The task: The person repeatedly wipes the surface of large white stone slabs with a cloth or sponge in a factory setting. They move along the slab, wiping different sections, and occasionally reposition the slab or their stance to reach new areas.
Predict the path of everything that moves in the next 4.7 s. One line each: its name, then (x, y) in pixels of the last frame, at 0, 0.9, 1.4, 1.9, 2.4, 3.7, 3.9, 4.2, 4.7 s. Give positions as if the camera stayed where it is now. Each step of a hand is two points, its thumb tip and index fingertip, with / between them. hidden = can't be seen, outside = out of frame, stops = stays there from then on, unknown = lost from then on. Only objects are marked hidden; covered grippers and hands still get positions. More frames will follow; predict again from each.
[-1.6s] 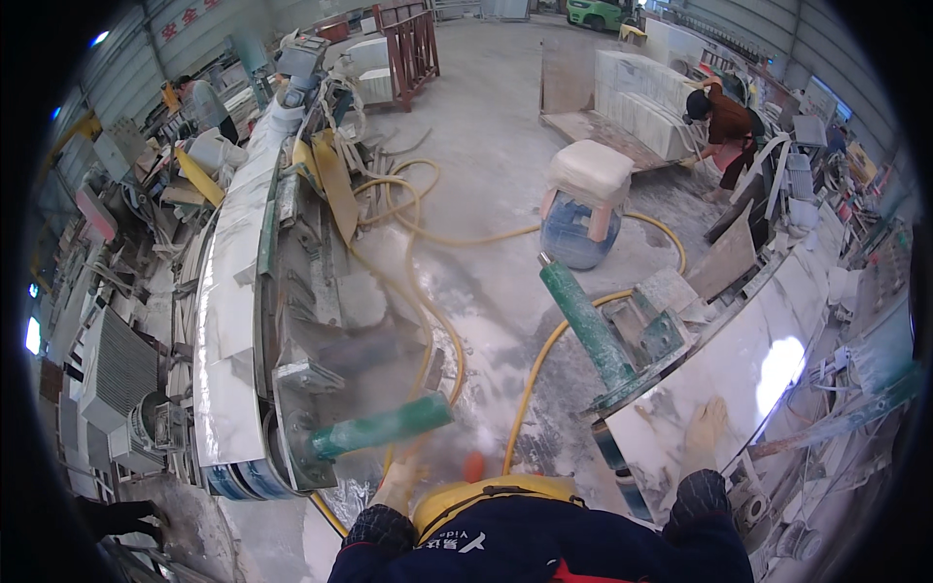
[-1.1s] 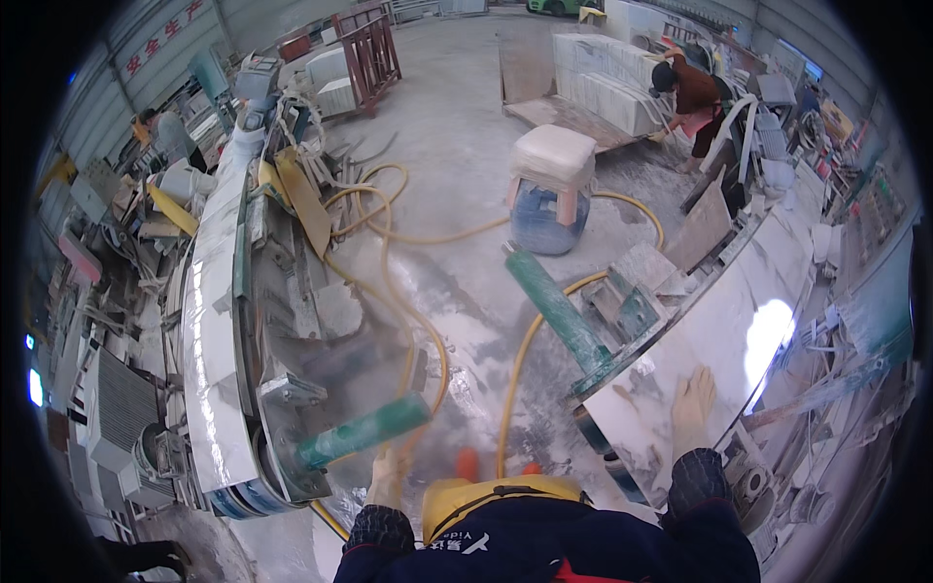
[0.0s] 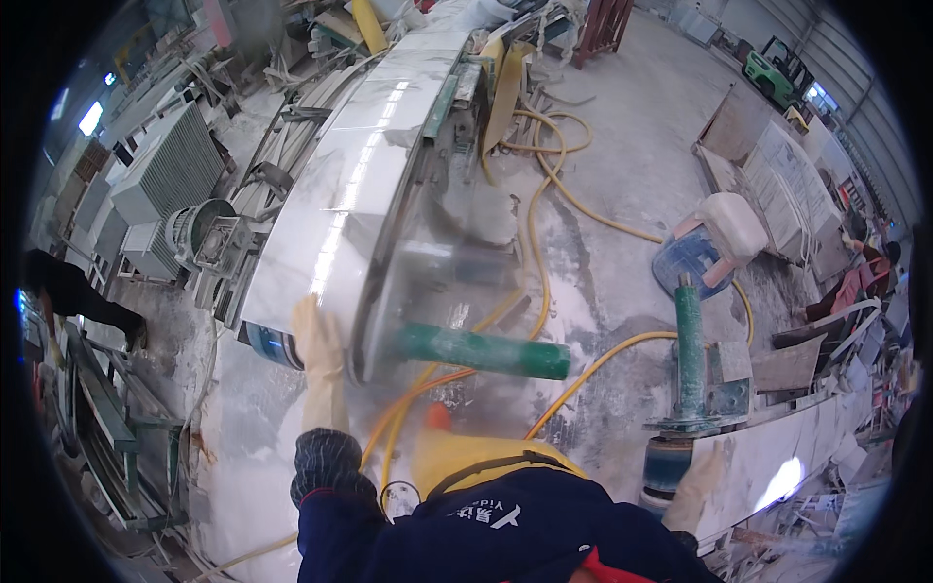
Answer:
white marble slab with grey veins: (733, 481) (743, 455) stops
left hand: (331, 316)/(313, 298) (363, 329)/(352, 301) (316, 307)/(301, 289) (315, 308)/(298, 291) (315, 313)/(297, 296) (310, 327)/(296, 309) stops
right hand: (707, 453)/(716, 444) (571, 412)/(567, 412) (572, 411)/(572, 418) (563, 427)/(560, 430) (563, 416)/(563, 418) (563, 403)/(560, 406) (564, 404)/(561, 405) (564, 406)/(563, 408) (470, 320)/(470, 320)

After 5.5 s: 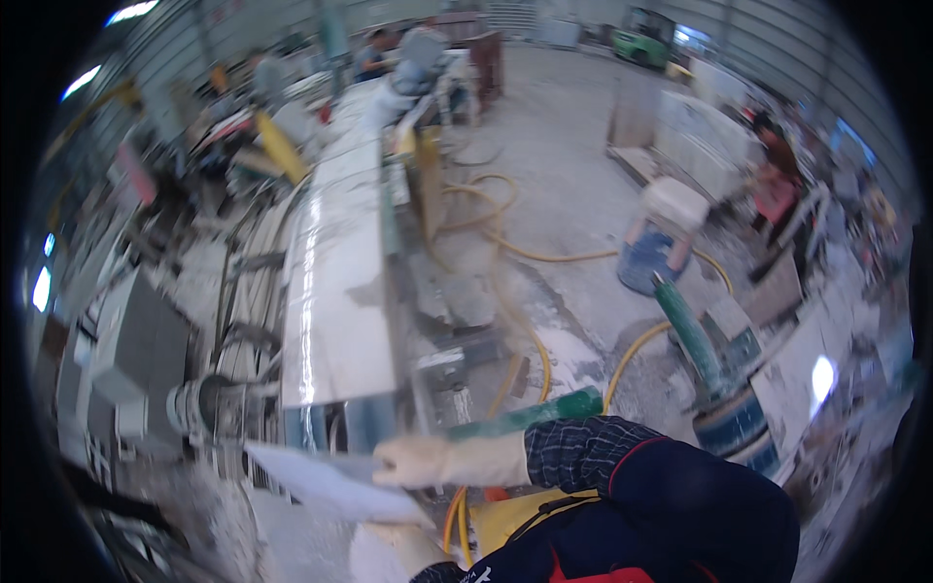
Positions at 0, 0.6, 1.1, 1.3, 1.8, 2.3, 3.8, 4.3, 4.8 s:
white marble slab with grey veins: (335, 484) (488, 408) (708, 408) (726, 442) (716, 458) (720, 452) (739, 427) (740, 433) (733, 434)
left hand: (372, 502)/(373, 493) (443, 443)/(442, 438) (669, 382)/(654, 392) (705, 396)/(688, 406) (707, 407)/(690, 415) (708, 405)/(693, 411) (690, 408)/(680, 419) (693, 415)/(683, 422) (665, 407)/(659, 411)
right hand: (379, 476)/(383, 462) (623, 451)/(613, 403) (721, 487)/(719, 480) (722, 512)/(716, 510) (702, 525)/(696, 526) (708, 520)/(701, 521) (756, 417)/(767, 410) stops

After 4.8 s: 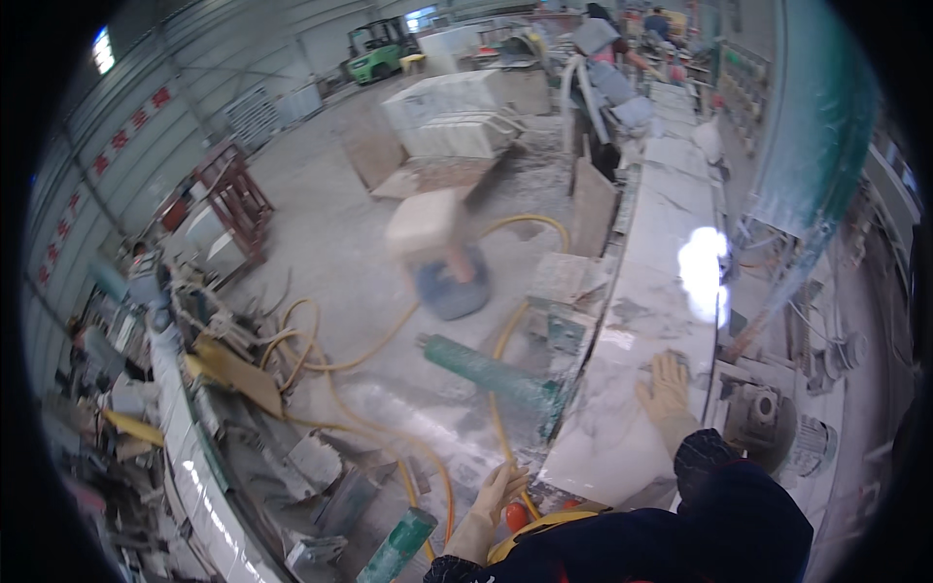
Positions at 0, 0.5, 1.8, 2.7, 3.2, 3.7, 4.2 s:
left hand: (507, 467)/(514, 463) (436, 572)/(443, 574) (446, 564)/(445, 557) (447, 566)/(444, 559) (444, 573)/(435, 560) (442, 572)/(436, 564) (440, 566)/(438, 563)
right hand: (638, 388)/(656, 357) (642, 381)/(658, 350) (637, 369)/(655, 341) (641, 362)/(658, 335) (642, 359)/(659, 333) unknown

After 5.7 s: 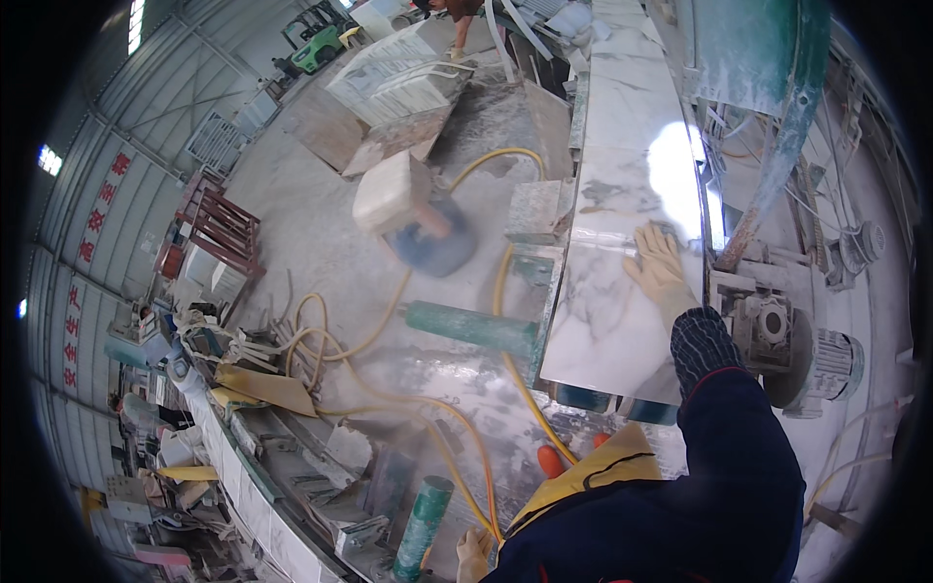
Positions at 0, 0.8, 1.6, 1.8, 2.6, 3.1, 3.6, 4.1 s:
white marble slab with grey veins: (620, 309) (619, 299) (643, 253) stops
left hand: (471, 526)/(472, 528) (494, 541)/(497, 542) (434, 572)/(443, 568) outside outside outside outside outside
right hand: (628, 260)/(641, 230) (627, 254)/(638, 223) (515, 457)/(509, 445) (559, 476)/(560, 465) (383, 535)/(383, 528) outside/(343, 572) outside outside

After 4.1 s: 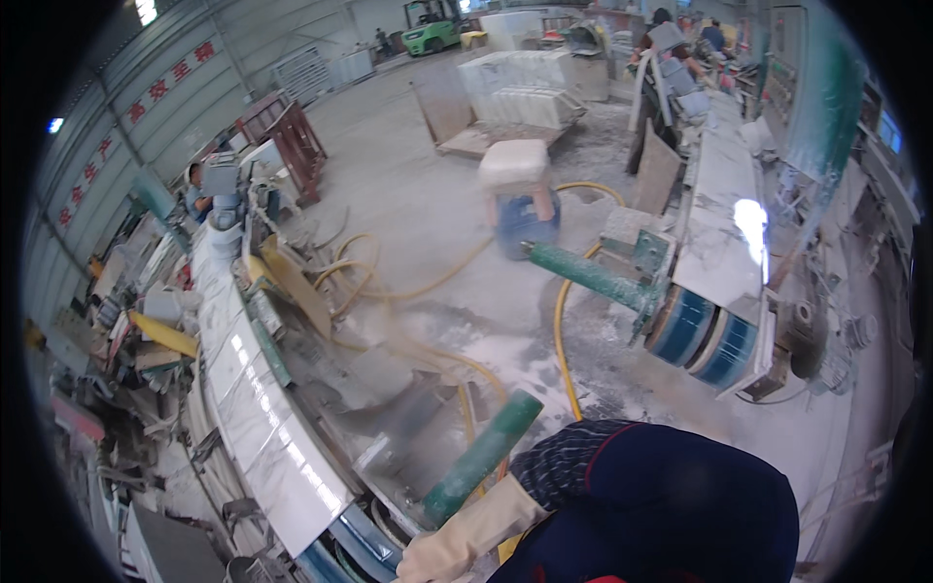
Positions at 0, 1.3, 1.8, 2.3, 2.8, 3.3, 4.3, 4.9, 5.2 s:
white marble slab with grey veins: hidden (711, 299) (727, 311) (731, 303) (731, 289) (728, 296) (722, 290) (707, 312) (706, 316)
left hand: (383, 555)/(392, 550) (621, 322)/(623, 337) (647, 323)/(641, 337) (650, 314)/(641, 326) (651, 313)/(643, 322) (635, 349)/(627, 357) (645, 348)/(646, 360) (588, 382)/(588, 386) (521, 462)/(525, 463)
right hand: outside (720, 410)/(715, 409) (721, 422)/(714, 425) (719, 417)/(712, 420) (739, 390)/(746, 381) (702, 303)/(714, 285) (703, 299)/(715, 279) (707, 297)/(718, 275) (707, 293)/(718, 272)

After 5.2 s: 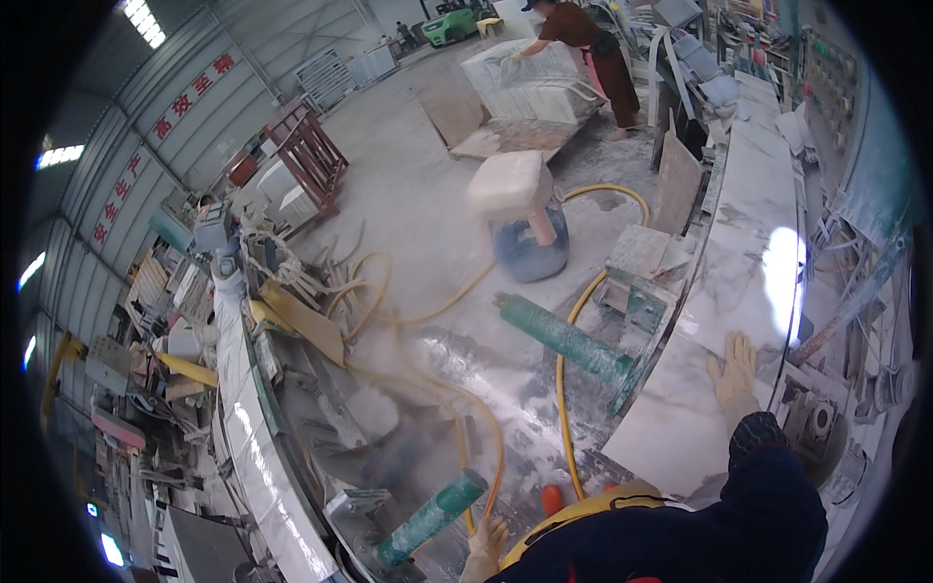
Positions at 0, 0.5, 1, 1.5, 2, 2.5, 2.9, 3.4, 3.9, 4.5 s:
white marble slab with grey veins: (685, 423) (687, 416) (686, 411) (687, 405) (689, 403) (689, 400) (689, 397) (691, 395) (692, 391) (694, 386)
left hand: (483, 517)/(491, 515) (472, 549)/(476, 549) (471, 542)/(473, 543) stops
right hand: (713, 363)/(732, 334) (713, 355)/(732, 327) (714, 349)/(732, 322) (715, 345)/(732, 319) (717, 342)/(734, 317) unknown

